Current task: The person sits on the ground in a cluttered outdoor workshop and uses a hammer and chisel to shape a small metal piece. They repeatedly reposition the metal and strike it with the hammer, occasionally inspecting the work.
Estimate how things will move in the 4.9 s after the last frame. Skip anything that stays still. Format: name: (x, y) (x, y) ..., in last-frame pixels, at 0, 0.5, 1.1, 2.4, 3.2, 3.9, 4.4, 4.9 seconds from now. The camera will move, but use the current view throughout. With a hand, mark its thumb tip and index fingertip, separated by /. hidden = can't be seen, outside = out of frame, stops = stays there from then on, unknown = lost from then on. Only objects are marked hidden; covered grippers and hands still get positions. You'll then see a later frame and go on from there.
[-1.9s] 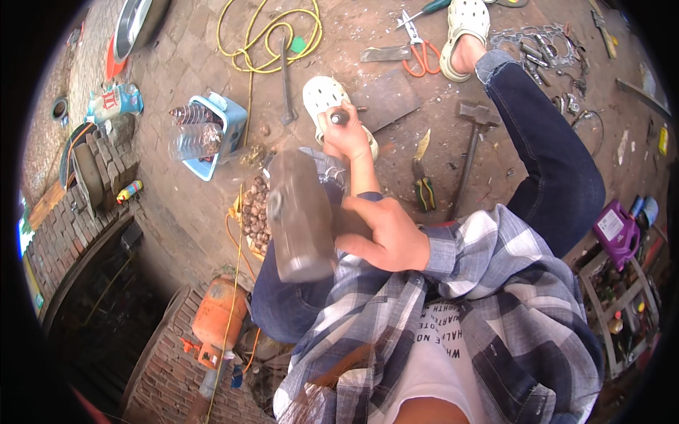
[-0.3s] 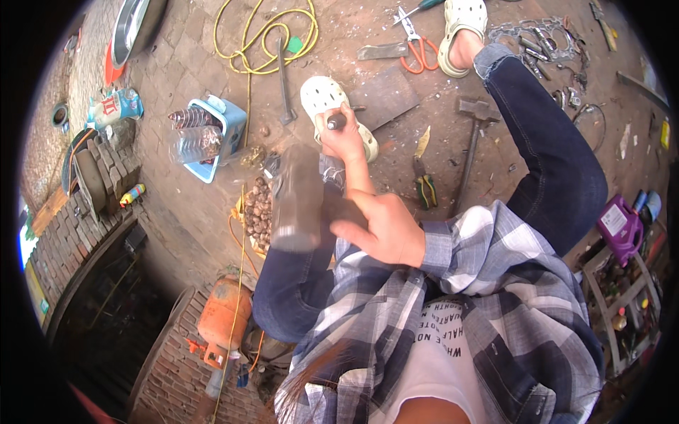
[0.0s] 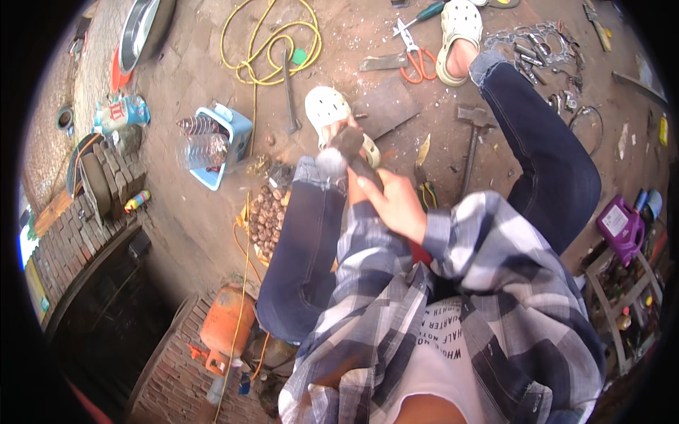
short sledge hammer with wooden handle: (345, 154) (320, 177) (308, 197) (323, 165) (303, 181) (314, 170) (312, 156) (295, 218)
left hand: (341, 125)/(342, 130) (334, 119)/(328, 126) (339, 116)/(334, 123) (332, 117)/(330, 126) (326, 119)/(322, 127) (330, 111)/(325, 122) (337, 107)/(333, 114) (330, 117)/(327, 127)
right hand: (353, 189)/(362, 188) (342, 203)/(353, 203) (337, 222)/(349, 210) (345, 194)/(355, 198) (334, 205)/(338, 198) (339, 197)/(346, 199) (345, 179)/(353, 165) (335, 239)/(343, 212)

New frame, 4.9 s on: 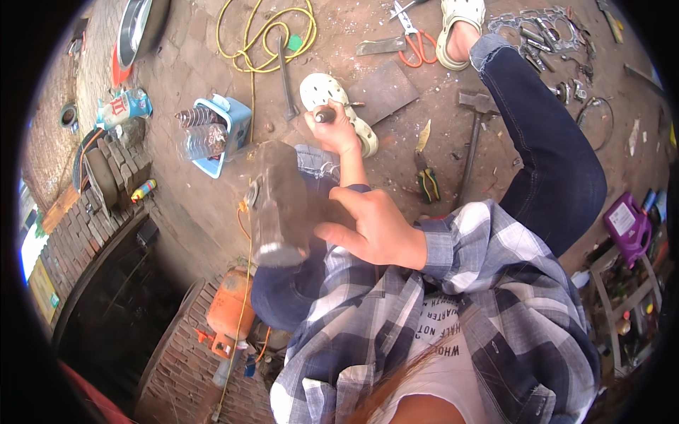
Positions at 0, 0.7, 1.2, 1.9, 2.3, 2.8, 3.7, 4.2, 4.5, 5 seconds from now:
short sledge hammer with wooden handle: (282, 206) (299, 166) (307, 159) (368, 124) (435, 110) (428, 117) stops
chisel with dark handle: (325, 116) (324, 120) (325, 118) (318, 117) (312, 119) (315, 117) (318, 122) (316, 117) (313, 115) (335, 130)
left hand: (331, 100)/(328, 110) (329, 105)/(325, 110) (330, 103)/(330, 111) (327, 102)/(326, 108) (309, 109)/(314, 112) (302, 113)/(312, 113) (304, 120)/(315, 119) (302, 115)/(313, 114) (303, 111)/(312, 112) (334, 112)/(334, 120)
right hand: (321, 226)/(333, 200) (326, 193)/(337, 186) (331, 187)/(344, 185) (377, 142)/(381, 157) (426, 126)/(435, 137) (372, 113)/(374, 101) (370, 105)/(369, 96) stops

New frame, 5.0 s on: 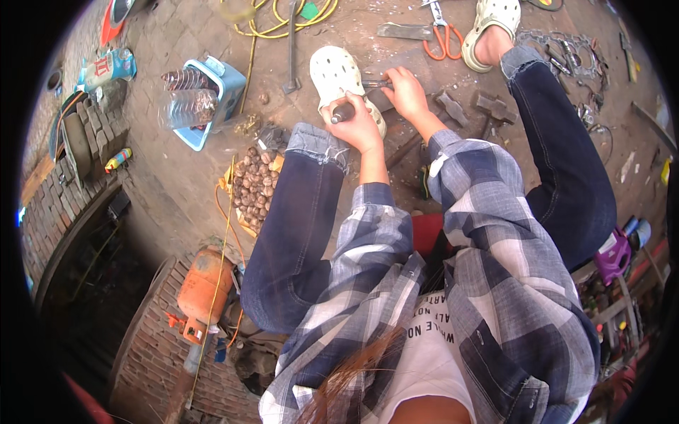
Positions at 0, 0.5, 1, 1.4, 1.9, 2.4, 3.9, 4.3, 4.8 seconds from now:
short sledge hammer with wooden handle: (446, 112) (442, 116) (442, 117) (458, 117) (388, 128) (338, 168) hidden (442, 130) hidden
chisel with dark handle: (344, 111) (346, 113) (345, 115) (360, 100) (344, 97) (343, 103) (327, 101) stops
small dark cylindrical metal piece: (375, 84) (377, 84) (377, 84) (377, 84) (377, 84) (377, 84) (372, 77) (391, 84) (388, 70)
left hand: (346, 92)/(345, 100) (351, 94)/(348, 102) (348, 93)/(345, 102) (356, 93)/(350, 92) (367, 80)/(366, 83) (353, 88)/(347, 92) (317, 95)/(326, 94) stops
right hand: (384, 90)/(386, 79) (421, 122)/(437, 128) (417, 128)/(429, 131) (434, 120)/(432, 131) (411, 156)/(399, 178) (357, 189)/(360, 202) (385, 82)/(382, 69) (388, 101)/(403, 95) (381, 75)/(394, 70)

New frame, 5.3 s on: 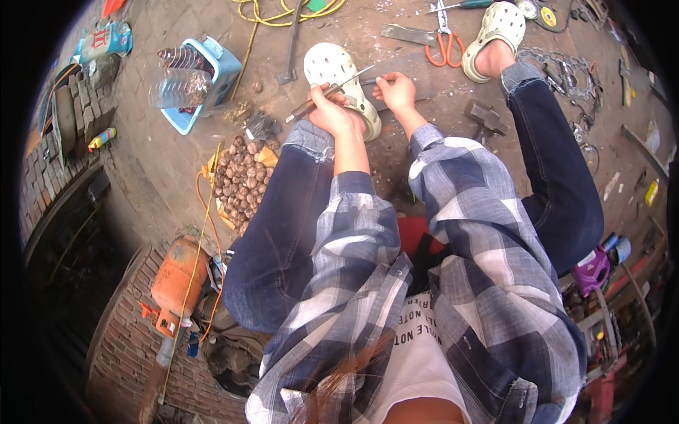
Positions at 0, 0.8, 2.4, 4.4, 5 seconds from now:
short sledge hammer with wooden handle: hidden (423, 138) (422, 131) (418, 124) (344, 196)
chisel with dark handle: (325, 93) (350, 120) (353, 113) (369, 109) (371, 98)
left hand: (314, 86)/(325, 88) (353, 97)/(356, 101) (360, 94)/(359, 96) (371, 88)/(367, 91) (373, 79)/(370, 84)
right hand: (377, 81)/(382, 80) (403, 149)/(422, 149) (415, 146)/(412, 155) (410, 143)/(411, 158) (361, 220)/(361, 188)

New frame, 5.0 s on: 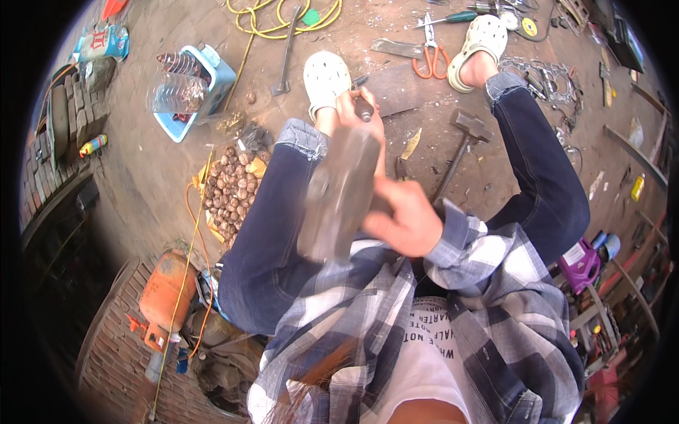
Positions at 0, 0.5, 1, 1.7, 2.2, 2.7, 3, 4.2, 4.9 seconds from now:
short sledge hammer with wooden handle: (344, 195) (339, 154) (348, 157) (357, 145) (339, 129) (331, 51) (416, 93) (419, 113) (422, 119)
chisel with dark handle: (363, 108) (343, 98) (333, 111) (342, 93) (319, 58) (311, 77) (320, 80) (316, 89) (342, 115)
left hand: (365, 90)/(362, 95) (350, 92)/(346, 95) (344, 93)/(341, 96) (354, 75)/(348, 83) (336, 55)/(336, 63) (295, 73)/(306, 62) (334, 68)/(338, 77) (319, 76)/(322, 83) (348, 97)/(344, 99)
right hand: (362, 217)/(359, 188) (350, 173)/(346, 162) (351, 187)/(353, 169) (354, 180)/(358, 152) (339, 161)/(340, 136) (323, 61)/(322, 90) (405, 99)/(405, 114) (367, 83)/(370, 88) (400, 115)/(409, 123)

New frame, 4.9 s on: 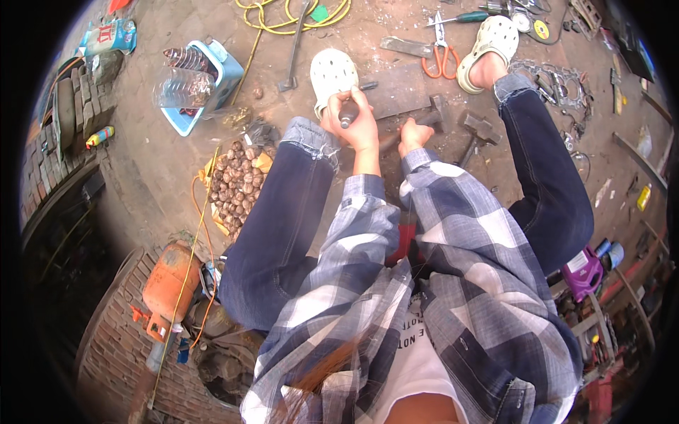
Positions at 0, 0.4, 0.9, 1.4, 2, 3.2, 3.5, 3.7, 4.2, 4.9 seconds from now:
short sledge hammer with wooden handle: (430, 119) (441, 124) (443, 74) (412, 102) (409, 104) (404, 122) (418, 123) (424, 118) (430, 107) hidden
chisel with dark handle: (348, 112) (372, 118) (399, 146) (387, 125) (379, 118) (376, 103) (364, 111) (360, 111) (334, 101) (334, 93)
left hand: (355, 94)/(351, 96) (374, 99)/(370, 105) (399, 125)/(397, 132) (387, 105)/(381, 108) (380, 99)/(376, 105) (369, 90)/(371, 89) (365, 94)/(362, 97) (366, 95)/(366, 96) (340, 83)/(346, 93) (340, 77)/(346, 87)
right hand: (408, 114)/(416, 122) (430, 120)/(431, 131) (433, 92)/(437, 100) (406, 123)/(410, 126) (412, 126)/(425, 124) (404, 144)/(402, 166) (418, 146)/(414, 169) (427, 140)/(420, 164) (430, 129)/(423, 155) (390, 98)/(394, 82)

